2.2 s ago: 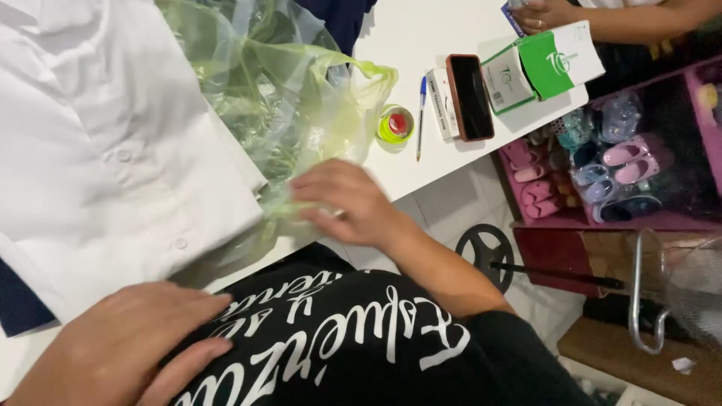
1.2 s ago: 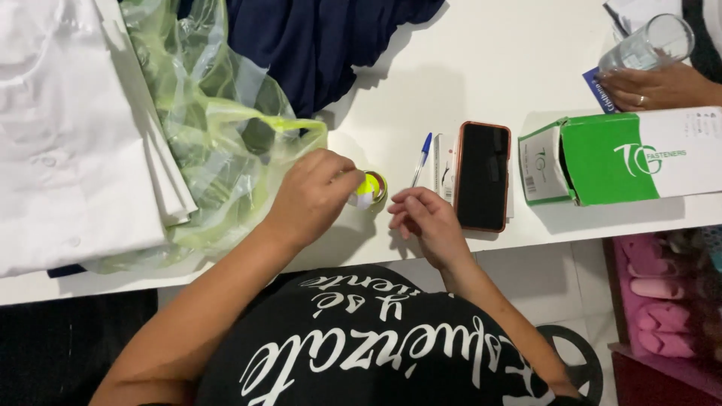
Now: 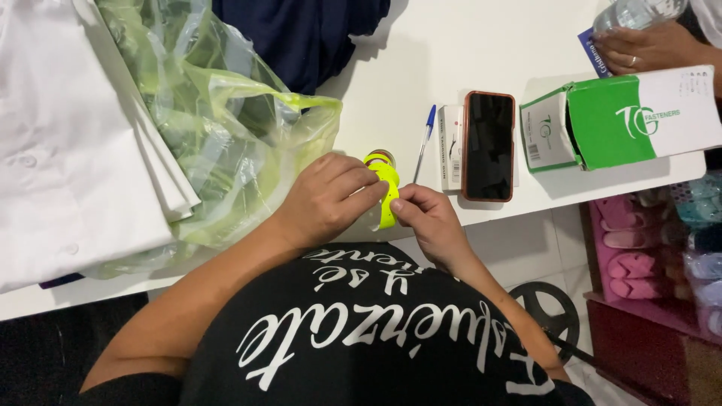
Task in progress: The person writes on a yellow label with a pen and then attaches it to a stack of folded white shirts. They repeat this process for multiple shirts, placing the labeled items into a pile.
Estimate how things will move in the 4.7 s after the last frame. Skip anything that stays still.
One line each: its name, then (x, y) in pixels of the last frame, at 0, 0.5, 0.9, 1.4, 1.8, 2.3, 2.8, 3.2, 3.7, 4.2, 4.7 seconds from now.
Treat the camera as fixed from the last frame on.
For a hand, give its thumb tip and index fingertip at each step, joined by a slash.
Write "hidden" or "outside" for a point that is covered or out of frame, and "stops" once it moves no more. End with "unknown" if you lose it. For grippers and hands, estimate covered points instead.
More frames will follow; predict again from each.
roll of neon yellow labels: (380, 167) (379, 165) (389, 165) (379, 178) (369, 175) (368, 174) (370, 173) (368, 176) (372, 176) (389, 172) (391, 177)
strip of neon yellow labels: (387, 208) (391, 203) (396, 204) (373, 206) (370, 202) hidden hidden hidden hidden (401, 200) (414, 191)
left hand: (382, 185)/(382, 188) (380, 174)/(378, 177) (390, 194)/(395, 184) (381, 213)/(376, 211) (373, 201)/(366, 201) (371, 203)/(365, 198) (370, 204)/(363, 200) (359, 213)/(363, 207) (368, 205)/(366, 205) (395, 201)/(383, 204) (409, 181)/(400, 192)
right hand: (394, 201)/(388, 205) (398, 195)/(392, 202) (402, 192)/(400, 197) (382, 216)/(381, 213) (378, 200)/(377, 200) (383, 200)/(387, 207) (383, 201)/(382, 202) (384, 220)/(382, 217) (388, 206)/(390, 214) (407, 199)/(404, 195) (413, 190)/(408, 194)

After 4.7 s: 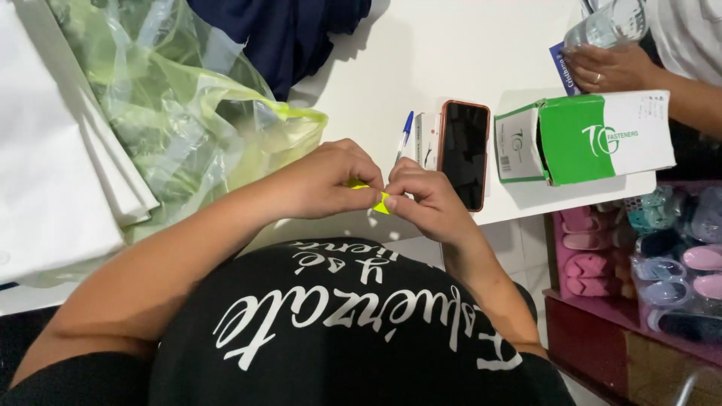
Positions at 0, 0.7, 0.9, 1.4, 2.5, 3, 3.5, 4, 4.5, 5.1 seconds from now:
roll of neon yellow labels: (360, 187) (353, 167) (361, 143) (343, 87) stops
strip of neon yellow labels: (382, 204) (441, 207) (411, 214) (351, 181) (345, 172) stops
ballpoint pen with blue cap: (400, 151) (400, 151) (400, 151) (400, 151) (397, 187) (372, 187) stops
left hand: (378, 194)/(369, 204) (347, 215)/(373, 150) (368, 162)/(387, 151) (356, 203)/(344, 148) (335, 209)/(346, 171) (330, 211)/(334, 167) stops
right hand: (382, 201)/(378, 204) (449, 196)/(441, 192) (421, 200)/(417, 196) (354, 165)/(361, 158) (359, 169)/(367, 168) (336, 166)/(348, 169) (335, 165)/(349, 169) (337, 163)/(350, 168) stops

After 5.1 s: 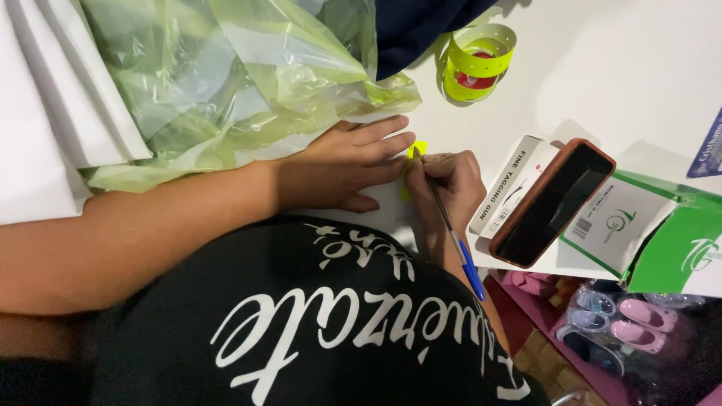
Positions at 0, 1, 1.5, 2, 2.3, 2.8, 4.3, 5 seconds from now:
ballpoint pen with blue cap: (449, 224) (454, 229) (456, 232) (452, 229) (454, 228) (457, 228) (450, 245) (452, 245)
right hand: (416, 161)/(427, 173) (423, 163)/(434, 175) (419, 173)/(430, 178) (419, 163)/(427, 175) (420, 161)/(428, 171) (422, 162)/(430, 173) (408, 173)/(420, 185) (413, 173)/(423, 184)

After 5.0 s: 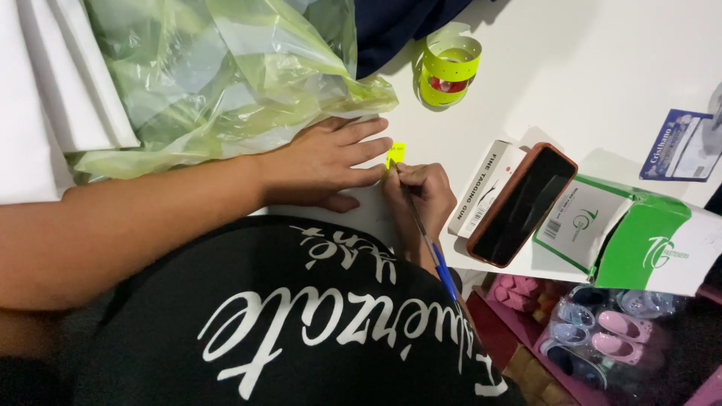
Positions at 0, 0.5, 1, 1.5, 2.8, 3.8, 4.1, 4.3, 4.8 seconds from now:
ballpoint pen with blue cap: (428, 237) (427, 239) (428, 237) (431, 237) (431, 237) (432, 240) (460, 242) (436, 239) (427, 236)
left hand: (353, 200)/(379, 171) (351, 199)/(379, 171) (350, 199)/(379, 169) (352, 199)/(379, 169) (353, 199)/(379, 170) (364, 208)/(391, 180) stops
right hand: (391, 170)/(400, 180) (390, 170)/(399, 182) (389, 169)/(399, 180) (397, 171)/(402, 183) (401, 170)/(408, 183) (394, 183)/(405, 193) (411, 189)/(425, 201) (395, 186)/(409, 194) (390, 181)/(401, 188)

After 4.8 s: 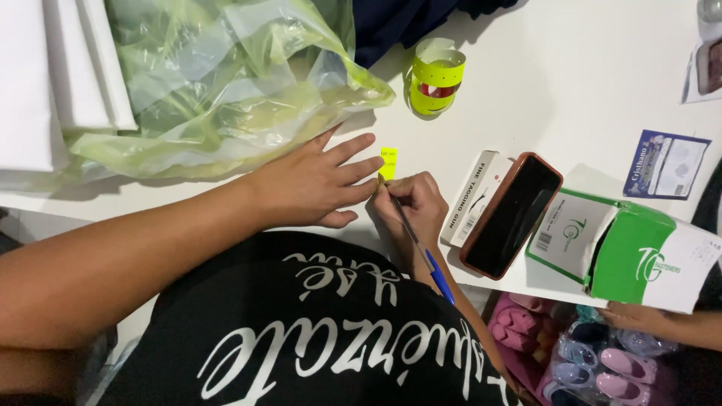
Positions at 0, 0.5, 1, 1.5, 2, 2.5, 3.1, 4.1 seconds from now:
ballpoint pen with blue cap: (417, 241) (417, 242) (420, 245) (419, 243) (422, 242) (430, 250) (426, 245) (428, 244)
right hand: (381, 186)/(391, 193) (382, 184)/(392, 195) (384, 186)/(395, 197) (386, 187)/(396, 197) (387, 185)/(398, 196) (396, 189)/(406, 202) stops

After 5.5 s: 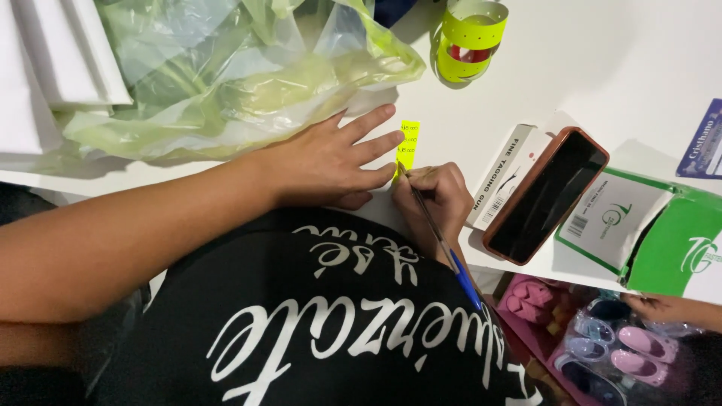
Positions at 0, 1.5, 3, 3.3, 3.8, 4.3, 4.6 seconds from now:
ballpoint pen with blue cap: (441, 238) (444, 237) (448, 239) (449, 239) (453, 248) (435, 243) (435, 244)

